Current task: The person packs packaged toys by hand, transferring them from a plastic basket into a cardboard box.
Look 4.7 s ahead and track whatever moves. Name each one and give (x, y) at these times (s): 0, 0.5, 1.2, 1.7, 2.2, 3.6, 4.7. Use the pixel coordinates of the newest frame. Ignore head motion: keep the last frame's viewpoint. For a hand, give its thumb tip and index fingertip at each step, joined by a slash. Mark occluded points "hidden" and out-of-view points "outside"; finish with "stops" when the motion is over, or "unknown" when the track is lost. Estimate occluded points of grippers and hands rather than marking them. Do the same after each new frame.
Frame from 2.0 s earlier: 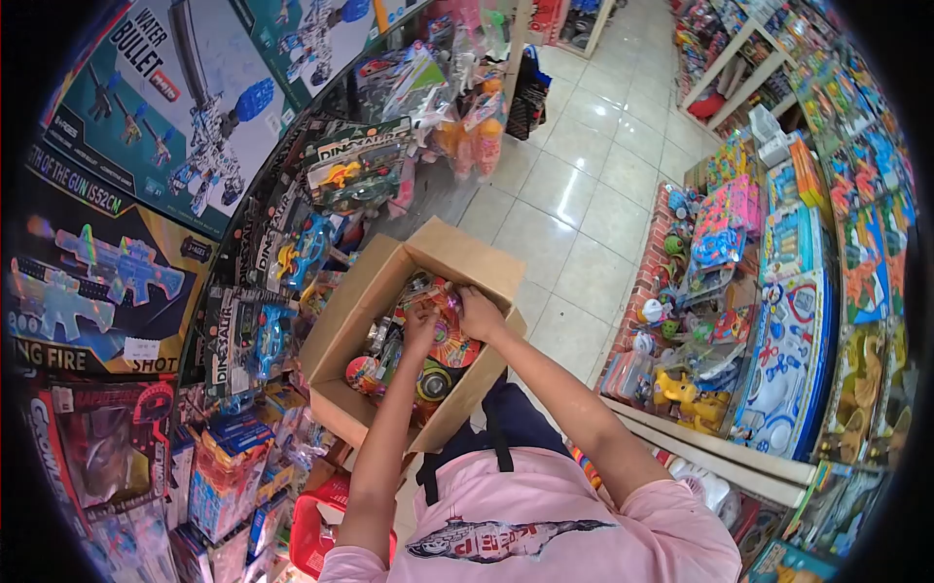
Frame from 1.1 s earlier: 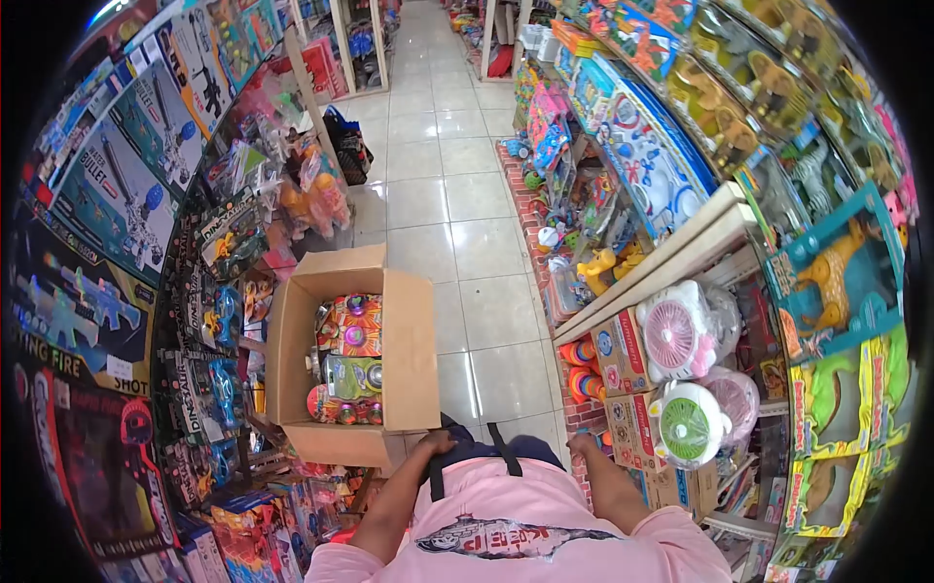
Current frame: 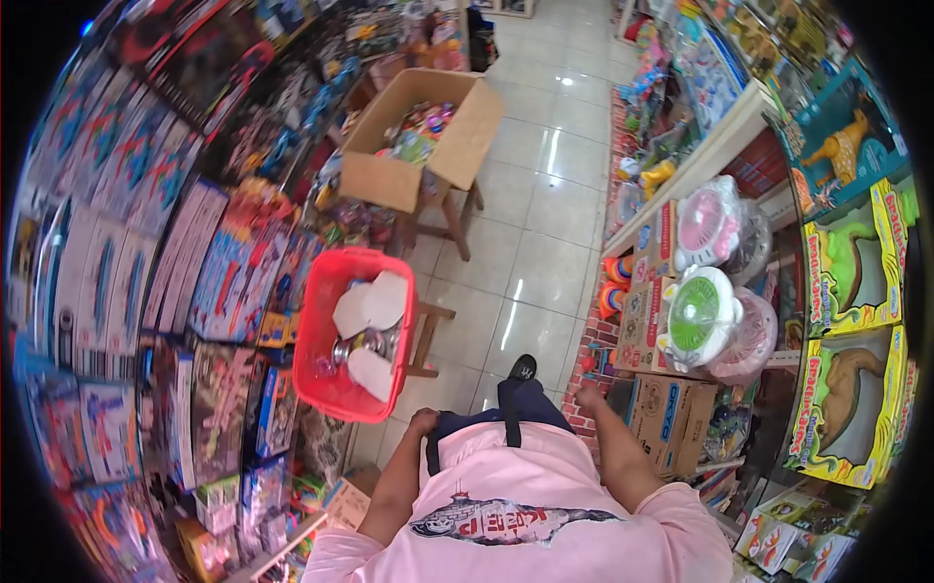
red starburst pack with blue yo-yo: (371, 373) (371, 373) (371, 373) (376, 372) (361, 369) (295, 419) (393, 363)
dark blue pack with silver yo-yo: hidden hidden hidden hidden hidden (328, 371) (453, 353)
left hand: (437, 413)/(437, 414) (387, 478)/(391, 479) (297, 415)/(300, 410) (372, 370)/(380, 376) (338, 359)/(357, 359) (284, 432)/(291, 424) (392, 384)/(385, 360)
right hand: (572, 400)/(575, 402) (501, 405)/(505, 403) (364, 333)/(362, 326) (380, 363)/(387, 353) (351, 351)/(367, 353) (337, 368)/(327, 354) (466, 362)/(473, 345)

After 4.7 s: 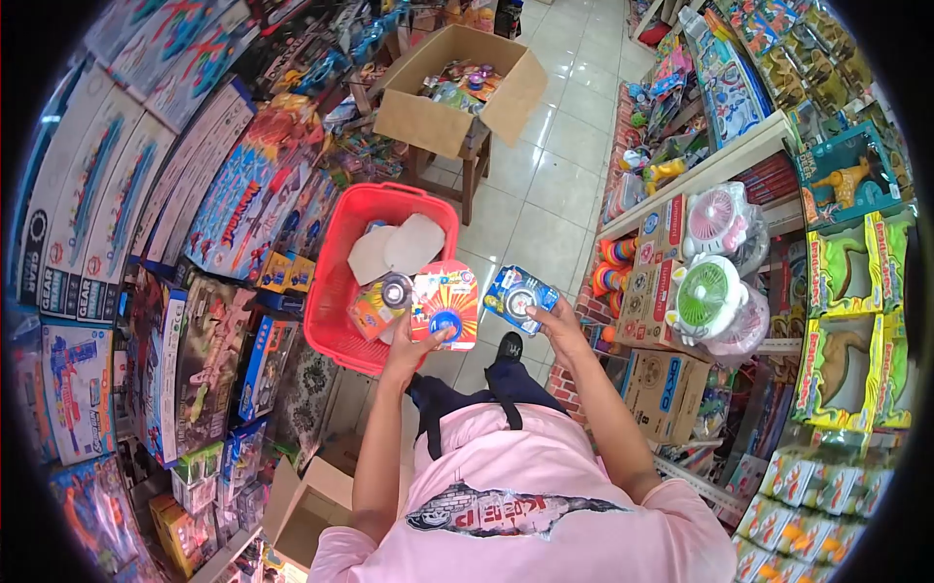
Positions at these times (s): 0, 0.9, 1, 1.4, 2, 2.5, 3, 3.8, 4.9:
red starburst pack with blue yo-yo: (445, 308) (521, 227) (523, 206) (503, 135) (438, 107) (413, 93) (412, 89) (423, 103) (438, 101)
dark blue pack with silver yo-yo: (520, 299) (588, 231) (585, 217) (564, 150) (524, 83) (461, 103) (457, 128) stops
left hand: (444, 331)/(429, 305) (526, 239)/(512, 231) (526, 215)/(516, 208) (498, 137)/(493, 136) (439, 109)/(427, 110) (417, 92)/(403, 97) (420, 83)/(405, 92) (440, 98)/(427, 104) (495, 211)/(486, 215)
right hand: (529, 309)/(530, 294) (601, 240)/(592, 224) (597, 226)/(589, 207) (574, 154)/(567, 139) (531, 73)/(525, 75) (461, 91)/(462, 93) (466, 116)/(467, 116) (440, 100)/(429, 96) (592, 235)/(598, 246)

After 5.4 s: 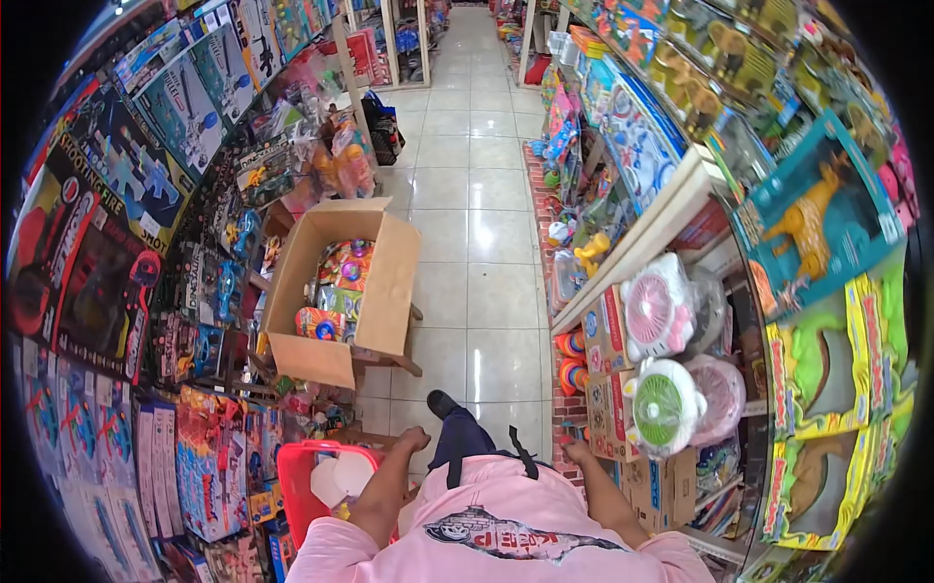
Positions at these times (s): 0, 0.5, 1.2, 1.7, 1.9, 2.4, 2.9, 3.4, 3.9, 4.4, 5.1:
orange and green yo-yo pack: (351, 518) (351, 518) (351, 518) (351, 518) (348, 515) (351, 515) (311, 510) (292, 532) (303, 529) (340, 503) (405, 456)
orange and green yo-yo pack: hidden hidden hidden hidden hidden hidden hidden (407, 509) (394, 532) (421, 516) (518, 434)
left hand: (430, 436)/(423, 438) (444, 517)/(442, 515) (365, 575)/(368, 572) (303, 547)/(304, 541) (338, 532)/(338, 525) (345, 529)/(352, 526) (299, 540)/(303, 528) (295, 565)/(290, 554) (302, 562)/(299, 549) (341, 540)/(337, 526) (423, 490)/(417, 480)
right hand: (559, 445)/(560, 449) (572, 517)/(576, 518) (505, 494)/(509, 493) (345, 516)/(345, 507) (358, 510)/(365, 498) (349, 532)/(355, 510) (323, 564)/(315, 555) (378, 516)/(374, 491) (360, 530)/(366, 506) (411, 527)/(426, 506) (528, 470)/(522, 451)

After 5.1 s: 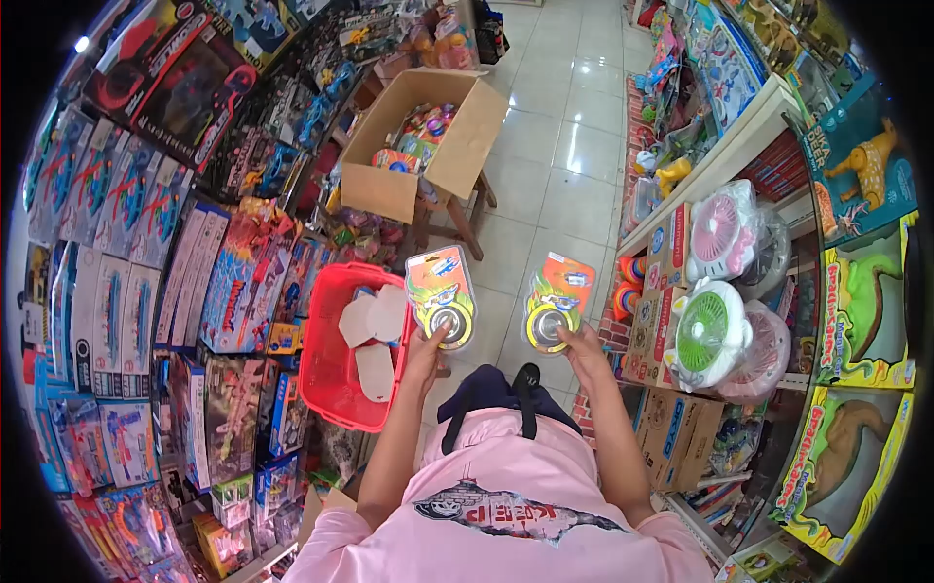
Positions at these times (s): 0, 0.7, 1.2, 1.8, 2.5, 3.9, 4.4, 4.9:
orange and green yo-yo pack: (441, 299) (442, 187) (383, 147) (365, 168) (383, 152) (403, 161) stops
orange and green yo-yo pack: (559, 303) (539, 183) (473, 110) (415, 138) stops
left hand: (446, 324)/(444, 317) (446, 201)/(440, 197) (389, 151)/(383, 152) (380, 161)/(372, 173) (388, 144)/(383, 162) (440, 254)/(435, 252) (454, 278)/(452, 283) (491, 308)/(482, 311)
right hand: (559, 329)/(558, 313) (535, 201)/(541, 195) (475, 119)/(480, 115) (426, 135)/(421, 136) (420, 133)/(435, 135) (512, 189)/(519, 182) (586, 250)/(589, 257) (587, 375)/(591, 381)

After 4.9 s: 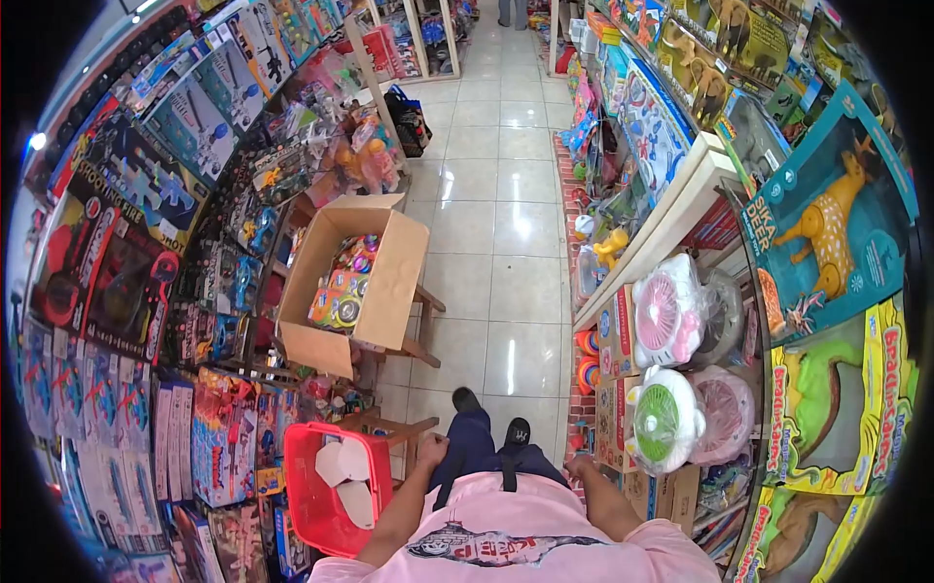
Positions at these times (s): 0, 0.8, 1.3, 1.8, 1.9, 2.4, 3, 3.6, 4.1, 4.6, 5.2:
light blue spinning toy pack: (358, 504) (358, 504) (358, 504) (362, 506) (363, 509) (306, 522) (329, 551) (340, 540) (381, 488) (409, 439) (342, 367)
red starburst pack with pink yo-yo: (330, 462) (330, 462) (330, 462) (330, 462) (330, 462) (330, 462) (324, 464) (348, 493) (435, 457) (476, 392) (404, 323)
left hand: (448, 439)/(441, 440) (419, 539)/(422, 540) (320, 556)/(322, 552) (351, 504)/(349, 501) (364, 506)/(368, 506) (289, 526)/(303, 517) (318, 559)/(322, 552) (328, 553)/(332, 544) (377, 502)/(370, 490) (405, 449)/(394, 440) (327, 370)/(328, 368)
right hand: (559, 467)/(565, 469) (501, 472)/(508, 474) (355, 473)/(352, 469) (353, 502)/(362, 499) (349, 507)/(354, 501) (315, 517)/(300, 515) (329, 466)/(325, 457) (347, 503)/(345, 483) (438, 452)/(434, 435) (479, 383)/(473, 376) (397, 312)/(397, 306)

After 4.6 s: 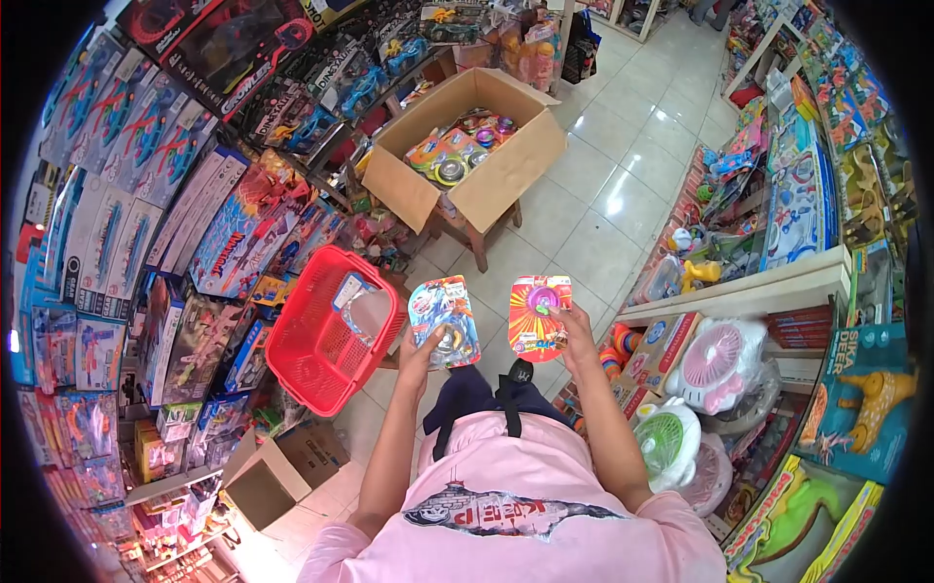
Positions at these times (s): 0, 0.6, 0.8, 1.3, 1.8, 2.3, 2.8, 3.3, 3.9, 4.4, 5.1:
light blue spinning toy pack: (444, 322) (417, 218) (402, 200) (411, 182) (434, 185) (439, 154) (471, 128) (475, 132) stops
red starburst pack with pink yo-yo: (540, 316) (512, 213) (500, 179) (493, 118) (500, 144) (498, 139) (509, 142) stops
left hand: (441, 330)/(432, 315) (406, 211)/(405, 210) (391, 189)/(389, 188) (402, 162)/(396, 169) (430, 157)/(421, 168) (431, 124)/(417, 136) (468, 118)/(446, 121) (479, 118)/(464, 118) (547, 268)/(544, 280) (561, 330)/(568, 331) (534, 359)/(538, 359)
right hand: (552, 309)/(547, 299) (514, 197)/(513, 192) (504, 155)/(504, 154) (494, 105)/(481, 102) (502, 139)/(499, 136) (492, 133)/(487, 124) (475, 111)/(469, 98) (488, 115)/(476, 105) (557, 148)/(545, 145) (549, 197)/(560, 202) (461, 271)/(469, 271)

